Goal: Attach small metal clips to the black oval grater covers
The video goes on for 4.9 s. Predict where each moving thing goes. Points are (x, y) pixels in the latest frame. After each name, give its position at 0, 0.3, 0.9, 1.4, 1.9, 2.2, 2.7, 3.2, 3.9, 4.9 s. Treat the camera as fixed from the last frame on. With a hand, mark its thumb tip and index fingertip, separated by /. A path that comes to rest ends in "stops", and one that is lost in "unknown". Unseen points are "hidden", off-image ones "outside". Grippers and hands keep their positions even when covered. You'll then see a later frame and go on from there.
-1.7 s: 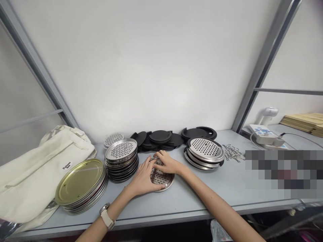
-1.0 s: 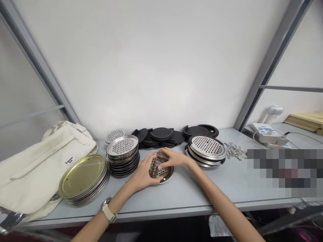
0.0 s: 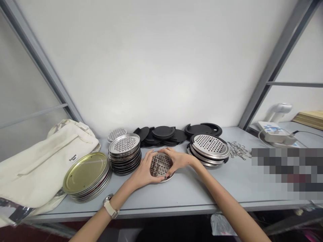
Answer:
perforated silver metal disc: (125, 143) (125, 143) (125, 143) (125, 143) (125, 143) (125, 143) (125, 143) (125, 143) (125, 143) (128, 134)
left hand: (162, 179)/(159, 155) (163, 179)/(159, 154) (163, 179)/(158, 154) (163, 178)/(159, 157) (163, 176)/(160, 158) (164, 178)/(161, 159) (166, 184)/(160, 157) (165, 184)/(158, 155) (154, 162)/(159, 157) (127, 140)/(128, 141)
right hand: (169, 178)/(158, 153) (167, 178)/(157, 152) (166, 177)/(156, 150) (165, 177)/(156, 149) (166, 177)/(156, 150) (166, 176)/(157, 154) (163, 167)/(160, 159) (165, 162)/(161, 158) (166, 152)/(168, 157) (167, 152)/(169, 156)

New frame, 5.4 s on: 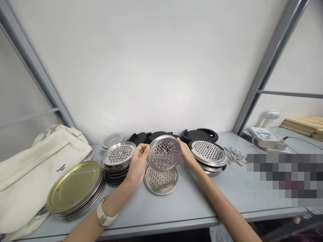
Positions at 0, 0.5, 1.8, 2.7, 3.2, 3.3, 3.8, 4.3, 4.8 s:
perforated silver metal disc: (164, 153) (163, 172) (159, 174) (161, 174) stops
left hand: (150, 147)/(149, 149) (146, 166)/(146, 164) (150, 182)/(144, 169) (150, 183)/(142, 170) (153, 185)/(150, 173) (153, 185)/(152, 175) (153, 184)/(155, 179) (151, 180)/(145, 171) (153, 181)/(145, 171)
right hand: (177, 138)/(172, 147) (167, 146)/(168, 155) (165, 153)/(167, 158) (168, 154)/(169, 157) (168, 154)/(169, 159) (168, 153)/(169, 159) (166, 153)/(168, 161) (166, 150)/(167, 159) (165, 149)/(170, 159)

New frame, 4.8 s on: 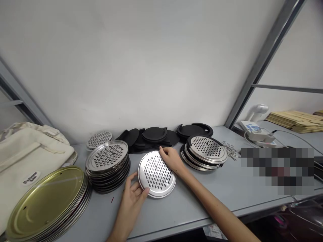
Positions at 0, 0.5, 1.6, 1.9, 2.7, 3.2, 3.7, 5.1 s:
perforated silver metal disc: (157, 173) (157, 176) (160, 174) (164, 176) (162, 171) (165, 159) (170, 163) (163, 178)
black oval grater cover: (154, 134) (154, 134) (154, 134) (154, 134) (161, 120) hidden hidden (159, 193)
left hand: (149, 186)/(139, 173) (150, 185)/(143, 176) (146, 185)/(145, 197) (161, 163)/(162, 170) (151, 137)/(159, 135) unknown
right hand: (160, 148)/(166, 158) (158, 148)/(165, 159) (159, 147)/(167, 156) (162, 146)/(167, 155) (163, 145)/(169, 155) (171, 139)/(176, 149) (180, 138)/(183, 152) (167, 162)/(170, 164)

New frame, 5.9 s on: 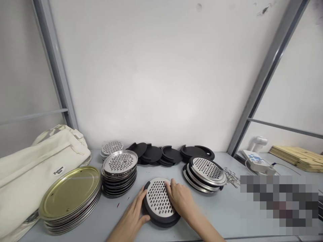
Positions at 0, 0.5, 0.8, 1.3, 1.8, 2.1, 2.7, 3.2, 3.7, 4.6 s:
small metal clip: hidden hidden hidden hidden hidden hidden (231, 182) (231, 186) (241, 175) (161, 163)
left hand: (146, 213)/(147, 190) (137, 206)/(142, 187) (138, 209)/(146, 191) stops
right hand: (167, 182)/(171, 187) (178, 207)/(183, 213) (216, 204)/(225, 222) (231, 183)/(237, 184) (233, 186)/(234, 186) (233, 184)/(236, 187) (232, 184)/(234, 186) (234, 188)/(235, 189) (239, 172)/(242, 175) (162, 169)/(163, 167)

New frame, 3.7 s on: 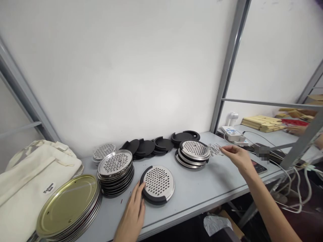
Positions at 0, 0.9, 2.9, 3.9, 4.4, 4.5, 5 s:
small metal clip: (220, 148) (154, 155) (158, 157) stops
left hand: (142, 201)/(144, 183) (156, 153)/(156, 156) unknown
right hand: (219, 146)/(221, 148) (156, 160)/(157, 158) (159, 157)/(162, 155) (157, 157)/(158, 158) stops

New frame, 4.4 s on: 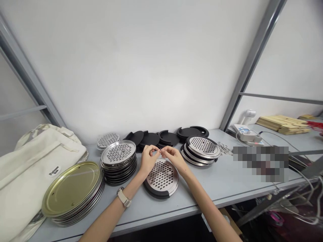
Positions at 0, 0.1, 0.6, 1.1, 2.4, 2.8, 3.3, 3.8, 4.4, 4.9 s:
left hand: (159, 151)/(159, 151) (159, 151)/(159, 152) (159, 151)/(159, 152) (159, 152)/(159, 153) (160, 150)/(160, 150) (161, 151)/(162, 151) (161, 151)/(162, 149) (160, 152)/(161, 153) (160, 153)/(163, 156) (160, 153)/(163, 157)

